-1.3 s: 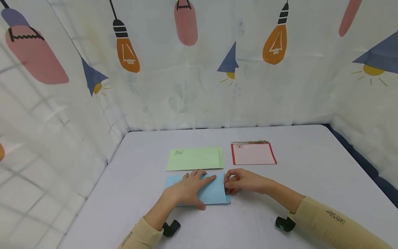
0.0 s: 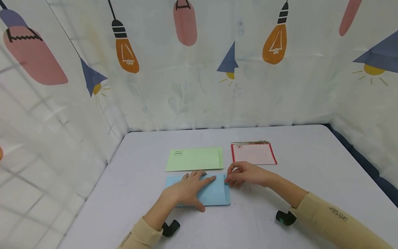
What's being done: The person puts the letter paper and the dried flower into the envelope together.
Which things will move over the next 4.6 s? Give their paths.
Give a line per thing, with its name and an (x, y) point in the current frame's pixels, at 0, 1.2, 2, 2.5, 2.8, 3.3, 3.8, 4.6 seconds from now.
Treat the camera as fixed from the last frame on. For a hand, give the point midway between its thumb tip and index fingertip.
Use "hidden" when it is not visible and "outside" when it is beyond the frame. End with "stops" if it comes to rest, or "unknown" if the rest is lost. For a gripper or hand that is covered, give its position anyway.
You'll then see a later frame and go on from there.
left hand: (205, 195) (197, 161) stops
right hand: (223, 179) (216, 153) (213, 156) (212, 156) (211, 156) (211, 155) (216, 157) (253, 148)

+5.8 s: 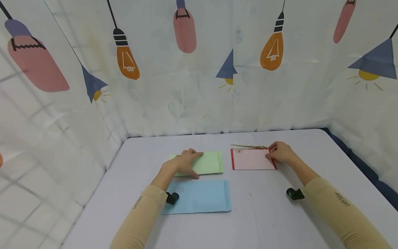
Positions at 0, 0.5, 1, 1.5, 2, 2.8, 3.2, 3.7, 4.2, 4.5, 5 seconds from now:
pink letter paper with red border: (253, 159) (252, 160) (252, 160) (244, 158) (240, 161) (232, 162) (228, 162) (226, 162) (223, 163) (221, 162) hidden
right hand: (264, 154) (264, 156) (266, 152) (258, 152) (254, 154) (245, 153) (237, 155) (230, 155) (222, 156) (218, 157) (215, 157)

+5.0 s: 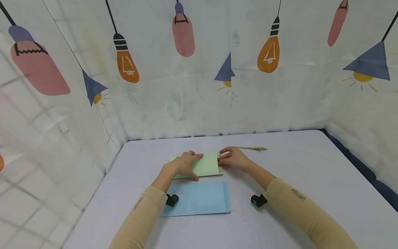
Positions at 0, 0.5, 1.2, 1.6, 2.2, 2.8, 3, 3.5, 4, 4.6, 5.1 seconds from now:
dried flower sprig: (250, 148) (250, 148) (250, 148) (250, 148) (251, 145) (246, 152) (242, 155) (236, 160) (230, 160) (226, 161) hidden
right hand: (215, 159) (238, 152) (257, 147) (256, 150) (257, 152) (253, 152) (250, 155) (243, 161) (232, 162) (220, 164) unknown

